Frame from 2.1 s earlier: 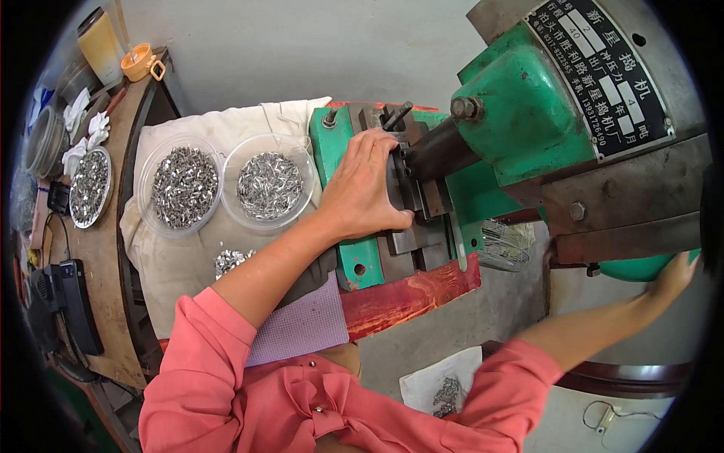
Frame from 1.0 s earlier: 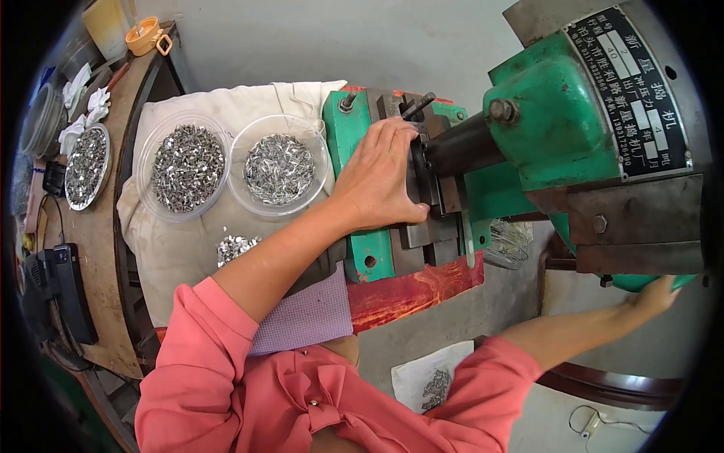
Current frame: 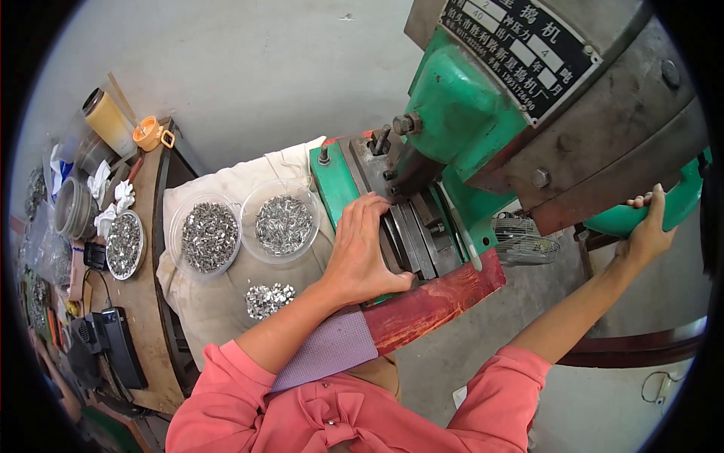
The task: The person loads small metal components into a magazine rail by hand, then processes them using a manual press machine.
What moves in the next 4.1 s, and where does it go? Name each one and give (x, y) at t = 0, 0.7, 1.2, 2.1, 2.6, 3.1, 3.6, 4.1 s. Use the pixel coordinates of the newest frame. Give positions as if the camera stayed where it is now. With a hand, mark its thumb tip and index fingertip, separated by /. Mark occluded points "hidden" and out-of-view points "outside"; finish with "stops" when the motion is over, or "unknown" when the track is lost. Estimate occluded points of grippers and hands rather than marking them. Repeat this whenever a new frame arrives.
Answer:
green press handwheel: (650, 206) (622, 200) stops
slotted metal magazine rail: (393, 240) (392, 241) (396, 241) (391, 326) (231, 231) (200, 211) (291, 353) (289, 349)
flat dark metal cover strip: hidden hidden hidden (391, 338) (226, 225) (295, 295) (375, 325) (348, 327)
left hand: (401, 273)/(387, 205) (403, 280)/(386, 198) (408, 279)/(391, 196) (385, 305)/(381, 300) (224, 255)/(227, 239) (200, 236)/(195, 221) (277, 366)/(286, 360) (272, 370)/(264, 354)
right hand: (654, 185)/(657, 188) (447, 228)/(446, 228) (447, 233)/(449, 230) (404, 349)/(413, 335) (249, 223)/(250, 211) (322, 285)/(323, 272) (400, 312)/(402, 312) (356, 328)/(357, 319)

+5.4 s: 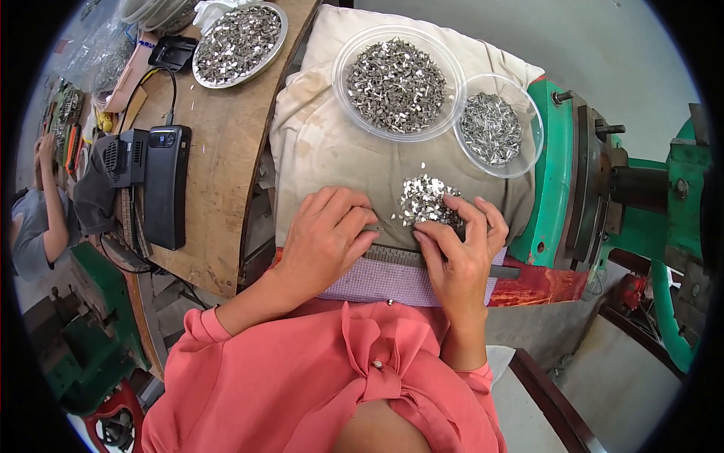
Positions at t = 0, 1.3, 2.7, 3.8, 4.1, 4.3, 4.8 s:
left hand: (366, 237)/(367, 223) (368, 229)/(367, 221) (372, 263)/(372, 251) (382, 261)/(387, 251) (381, 258)/(384, 250) stops
right hand: (420, 237)/(421, 228) (406, 231)/(406, 222) (409, 242)/(414, 241) (415, 236)/(417, 231) (415, 236)/(416, 229) (421, 236)/(419, 229) (415, 237)/(413, 229)

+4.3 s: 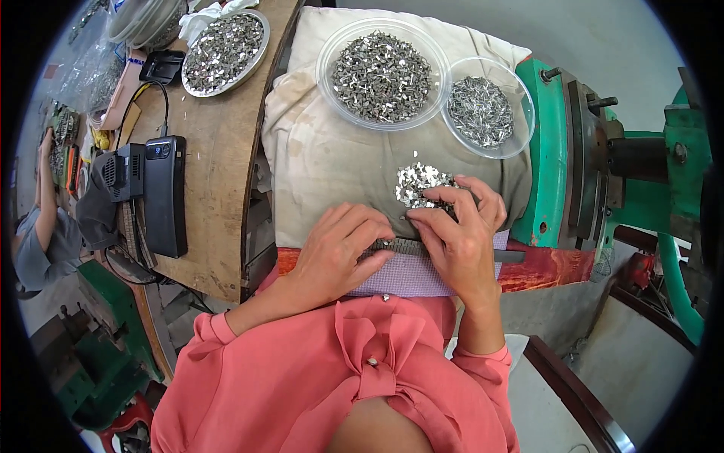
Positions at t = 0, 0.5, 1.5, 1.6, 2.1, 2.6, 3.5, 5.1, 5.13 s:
left hand: (383, 256)/(385, 238) (380, 253)/(380, 238) (384, 250)/(386, 244) (384, 250)/(386, 242) (381, 255)/(384, 233) (363, 254)/(363, 231) (376, 236)/(379, 216) (379, 259)/(380, 248) (379, 260)/(381, 248)
right hand: (420, 225)/(417, 218) (415, 226)/(411, 218) (413, 217)/(418, 211) (407, 212)/(415, 206) (408, 216)/(411, 210) (418, 223)/(421, 217) (417, 251)/(418, 246) (418, 224)/(419, 215) (418, 222)/(418, 212)

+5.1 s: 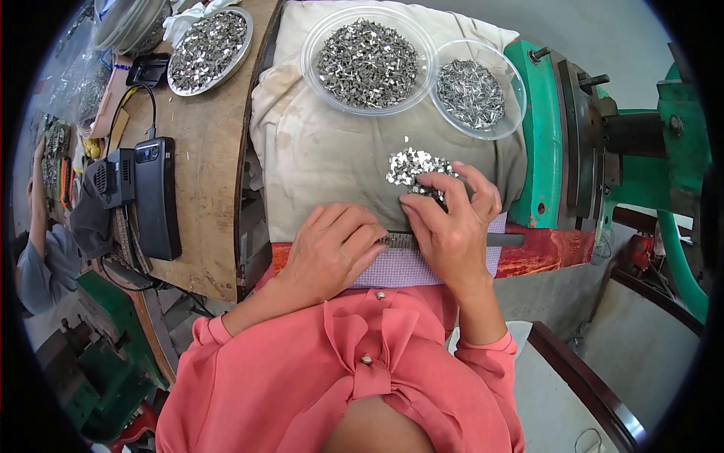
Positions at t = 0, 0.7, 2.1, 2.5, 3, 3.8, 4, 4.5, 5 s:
left hand: (375, 250)/(376, 237) (380, 250)/(381, 237) (391, 250)/(388, 239) (393, 250)/(393, 239) (391, 257)/(393, 230) (384, 253)/(383, 232) (378, 253)/(377, 230) (390, 256)/(391, 234) (392, 257)/(395, 234)
right hand: (412, 209)/(412, 200) (412, 241)/(413, 237) (428, 223)/(431, 216) (424, 234)/(429, 230) (418, 219)/(420, 212) (416, 218)/(417, 210) (408, 207)/(409, 201) (423, 221)/(427, 216) (423, 249)/(426, 242)

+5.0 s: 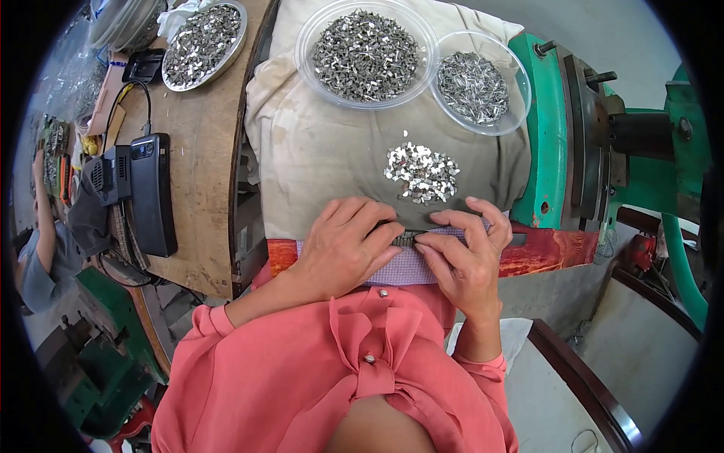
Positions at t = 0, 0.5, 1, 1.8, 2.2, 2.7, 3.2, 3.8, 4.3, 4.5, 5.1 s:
slotted metal magazine rail: (400, 239) (394, 242) (392, 241) (384, 240) (378, 240) (385, 238) (403, 214) (402, 204) (404, 207) (396, 214) (390, 229)
left hand: (391, 254)/(395, 231) (383, 258)/(385, 236) (374, 251)/(374, 237) (363, 257)/(358, 232) (340, 254)/(336, 232) (361, 246)/(357, 226) (387, 221)/(367, 200) (387, 208)/(365, 192) (392, 215)/(371, 196) (379, 221)/(363, 201) (362, 237)/(356, 210)
right hand: (423, 247)/(426, 240) (423, 209)/(425, 203) (425, 220)/(429, 215) (423, 251)/(426, 246) (426, 250)/(427, 245) (435, 243)/(440, 230) (425, 230)/(446, 209) (424, 227)/(450, 207) (424, 236)/(456, 217) (434, 223)/(450, 210) (427, 244)/(438, 234)

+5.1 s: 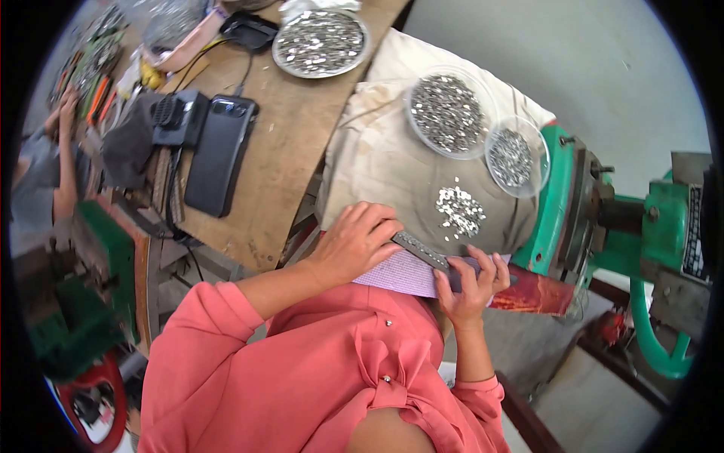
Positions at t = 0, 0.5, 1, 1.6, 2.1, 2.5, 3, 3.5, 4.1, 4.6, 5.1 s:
slotted metal magazine rail: (421, 250) (420, 252) (407, 246) (406, 248) (415, 245) (421, 245) (419, 242) (420, 245) (417, 250) hidden hidden
left hand: (395, 252)/(399, 229) (386, 253)/(389, 231) (376, 244)/(380, 222) (374, 252)/(377, 228) (383, 245)/(384, 223) (388, 239)/(388, 218) (390, 235)/(388, 215) (400, 237)/(395, 213) (461, 165)/(447, 142) (443, 174)/(410, 167) (437, 177)/(408, 155)
right hand: (440, 271)/(452, 264) (435, 270)/(448, 263) (427, 265)/(439, 256) (426, 267)/(435, 258) (430, 264)/(449, 257) (437, 261)/(455, 254) (437, 259)/(457, 250) (439, 261)/(461, 251) (391, 283)/(390, 281) (364, 251)/(363, 251) (384, 261)/(383, 261)

